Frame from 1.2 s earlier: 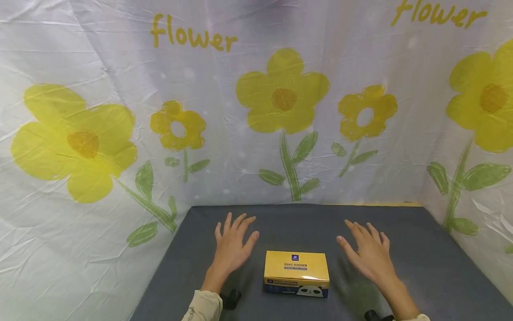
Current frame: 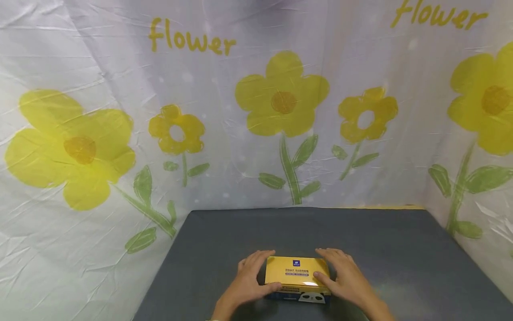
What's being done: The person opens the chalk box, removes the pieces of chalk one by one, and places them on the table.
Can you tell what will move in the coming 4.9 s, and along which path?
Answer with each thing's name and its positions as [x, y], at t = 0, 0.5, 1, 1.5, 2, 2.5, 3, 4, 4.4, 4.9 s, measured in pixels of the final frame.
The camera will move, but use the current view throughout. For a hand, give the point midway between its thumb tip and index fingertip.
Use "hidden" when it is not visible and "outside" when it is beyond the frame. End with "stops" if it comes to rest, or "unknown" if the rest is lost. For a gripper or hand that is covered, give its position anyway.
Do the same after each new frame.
right hand: [308, 260] [299, 271] [293, 277] [292, 277] [290, 273] [296, 270] [321, 277] [316, 267] [312, 253] [312, 244]

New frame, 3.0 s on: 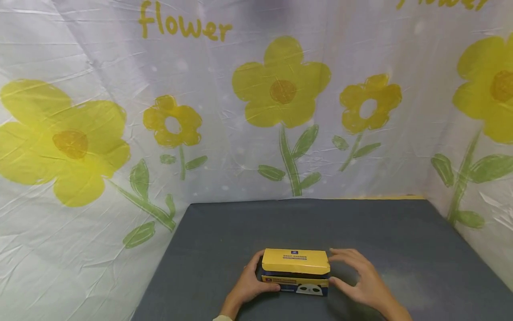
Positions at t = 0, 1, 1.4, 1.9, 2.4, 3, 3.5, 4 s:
left hand: [270, 265] [269, 265] [269, 264] [270, 264] [270, 265] [269, 265] [261, 257] [275, 256]
right hand: [321, 269] [317, 259] [313, 245] [312, 236] [310, 237] [315, 237] [317, 247] [305, 259]

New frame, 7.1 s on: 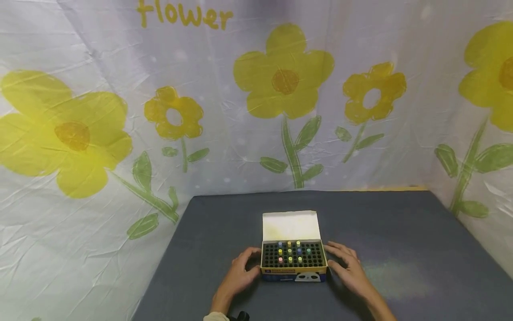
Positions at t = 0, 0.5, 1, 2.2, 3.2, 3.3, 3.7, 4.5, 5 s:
teal chalk stick: [309, 251] [309, 251] [309, 251] [309, 251] [310, 249] [309, 249] [309, 248] [316, 240] [338, 247]
left hand: [256, 257] [255, 247] [267, 245] stops
right hand: [320, 251] [324, 248] [323, 246] [301, 249] [301, 248] [300, 248] [300, 246] [314, 231] [334, 232]

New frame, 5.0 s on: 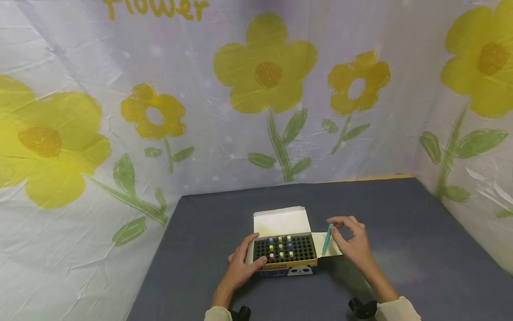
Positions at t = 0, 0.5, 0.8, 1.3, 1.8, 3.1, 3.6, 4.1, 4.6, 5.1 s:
teal chalk stick: [327, 240] [347, 243] [354, 251] [351, 267] [350, 271] stops
right hand: [324, 225] [341, 229] [347, 236] [343, 251] [339, 255] [329, 235] [309, 239] [294, 248] [286, 253] [285, 255]

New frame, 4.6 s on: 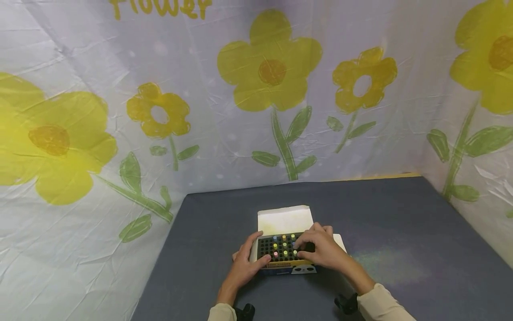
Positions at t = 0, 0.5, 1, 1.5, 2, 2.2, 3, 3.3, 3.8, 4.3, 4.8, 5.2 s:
pale yellow chalk stick: [295, 253] [295, 253] [294, 251] [295, 248] [297, 244] [301, 245] [334, 246] [348, 249] [362, 262] [363, 270] stops
right hand: [290, 251] [289, 254] [287, 251] [288, 244] [292, 233] [295, 233] [327, 232] [342, 234] [353, 248] [349, 254] stops

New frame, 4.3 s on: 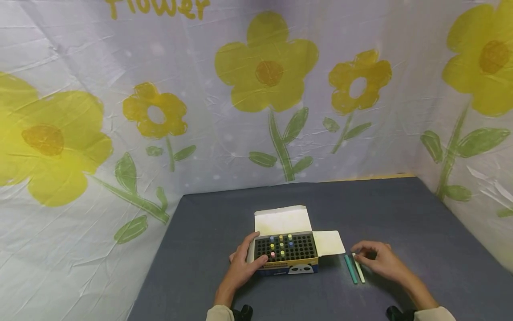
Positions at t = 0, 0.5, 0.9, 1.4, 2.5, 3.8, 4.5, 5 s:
right hand: [346, 254] [344, 256] [343, 256] [340, 238] [297, 236] [286, 244] [285, 243] [284, 240]

